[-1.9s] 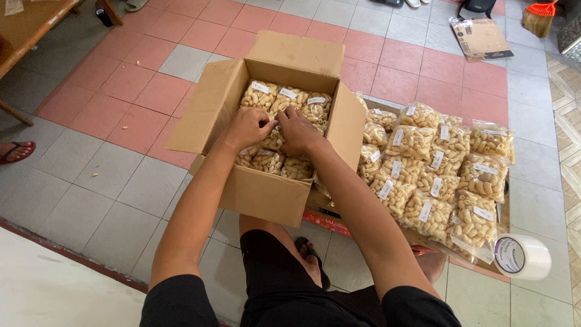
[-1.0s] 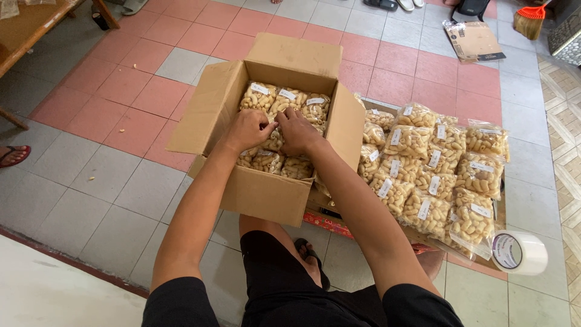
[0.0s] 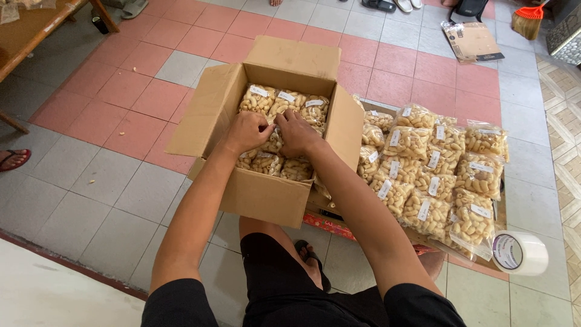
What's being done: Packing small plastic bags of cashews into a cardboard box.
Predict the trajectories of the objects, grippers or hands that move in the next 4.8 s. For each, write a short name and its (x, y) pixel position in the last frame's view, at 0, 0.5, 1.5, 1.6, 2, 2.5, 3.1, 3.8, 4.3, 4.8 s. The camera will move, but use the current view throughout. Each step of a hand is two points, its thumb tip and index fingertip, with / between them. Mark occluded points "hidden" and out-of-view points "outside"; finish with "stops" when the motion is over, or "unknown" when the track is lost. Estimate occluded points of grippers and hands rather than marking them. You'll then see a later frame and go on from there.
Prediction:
small labeled bag of cashews: (408, 143) (408, 143) (408, 143) (408, 143) (408, 143) (405, 142) (414, 127) (395, 139) (393, 140) (394, 149)
left hand: (274, 125)/(267, 133) (273, 128)/(266, 137) (280, 124)/(276, 119) (285, 126)/(285, 110) (378, 144)/(392, 121) (378, 163)/(379, 150) (392, 131)/(382, 134) (392, 115)/(392, 121) (386, 112)/(390, 116) (392, 121)/(400, 120)
right hand: (281, 152)/(279, 125) (281, 152)/(280, 125) (280, 137)/(279, 109) (295, 132)/(299, 110) (415, 126)/(428, 119) (399, 162)/(416, 119) (405, 143)/(433, 119) (387, 148)/(411, 132) (386, 155)/(408, 134) (404, 141)/(417, 132)

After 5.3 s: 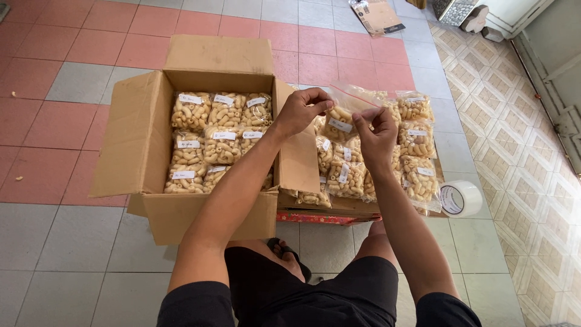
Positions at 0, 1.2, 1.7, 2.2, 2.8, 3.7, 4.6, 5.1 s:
small labeled bag of cashews: (342, 120) (342, 117) (337, 110) (335, 100) (341, 94) (278, 81) (183, 127) (185, 131)
left hand: (333, 104)/(333, 102) (341, 133)/(341, 118) (340, 122)/(336, 99) (336, 107)/(320, 79) (331, 108)/(326, 74) (275, 100)/(269, 66) (185, 141)/(173, 118) (178, 151)/(175, 123)
right hand: (354, 114)/(363, 117) (335, 122)/(345, 97) (337, 117)/(353, 91) (323, 124)/(363, 94) (332, 114)/(366, 93) (275, 101)/(287, 59) (191, 140)/(188, 115) (192, 144)/(193, 122)

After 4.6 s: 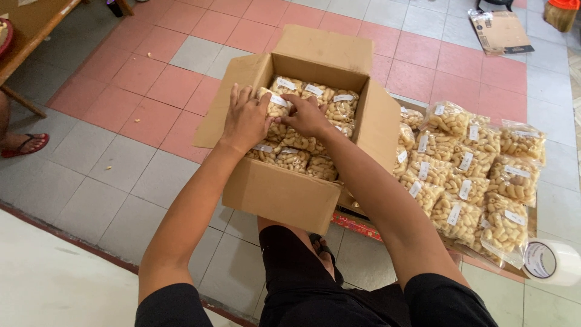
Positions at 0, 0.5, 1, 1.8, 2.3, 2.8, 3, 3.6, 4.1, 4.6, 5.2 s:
small labeled bag of cashews: (274, 106) (274, 110) (275, 117) stops
left hand: (272, 119)/(269, 97) (265, 126)/(268, 102) (263, 121)/(270, 105) (272, 156)/(271, 111) (276, 158)/(272, 111) (275, 156)/(272, 111) (275, 157)/(272, 111) (274, 156)/(271, 112) (274, 156)/(271, 113) (280, 155)/(270, 113) (287, 151)/(273, 114)
right hand: (278, 119)/(281, 97) (278, 123)/(283, 104) (278, 131)/(281, 104) (280, 137)/(278, 110) (280, 136)/(276, 108) (278, 137)/(275, 109) (278, 137)/(275, 109) (276, 137)/(274, 110) (277, 137)/(274, 110) (278, 136)/(275, 110) (280, 128)/(279, 112)

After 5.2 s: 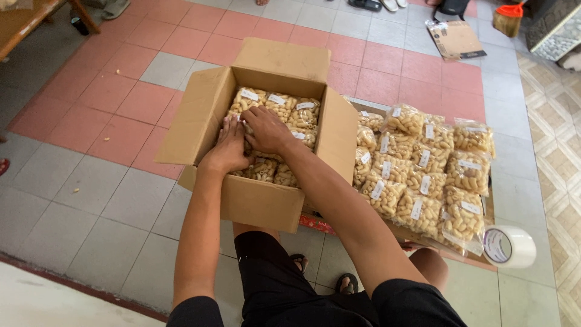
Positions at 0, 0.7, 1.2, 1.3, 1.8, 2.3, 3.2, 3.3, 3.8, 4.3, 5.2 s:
small labeled bag of cashews: (406, 119) (406, 119) (406, 119) (406, 119) (405, 118) (404, 119) (373, 128) (372, 133) (374, 137) (374, 139) (370, 141)
left hand: (256, 160)/(240, 124) (260, 150)/(255, 118) (366, 134)/(371, 128) (365, 136)/(369, 134) (364, 140)/(360, 140) (362, 137)/(359, 139) (373, 111)/(364, 122) (373, 114)/(362, 125) (377, 116)/(364, 125) stops
right hand: (247, 138)/(244, 122) (417, 110)/(422, 105) (401, 145)/(411, 130) (399, 150)/(409, 135) (397, 130)/(419, 101) (398, 131)/(401, 104) (377, 132)/(415, 118) (386, 131)/(418, 116) (388, 136)/(413, 117) (389, 141)/(414, 118) (386, 140)/(404, 122)

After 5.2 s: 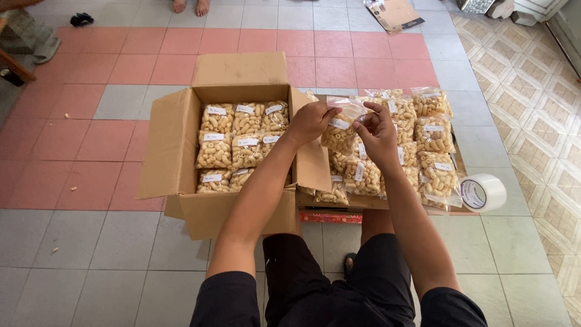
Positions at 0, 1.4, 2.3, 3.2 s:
small labeled bag of cashews: (340, 129) (352, 138) (344, 133) (354, 128)
left hand: (341, 108)/(331, 117) (354, 129)/(350, 122) (348, 114)/(346, 117) (360, 139)/(348, 129)
right hand: (355, 125)/(366, 104) (363, 125)/(365, 129) (349, 136)/(359, 130) (382, 129)/(389, 118)

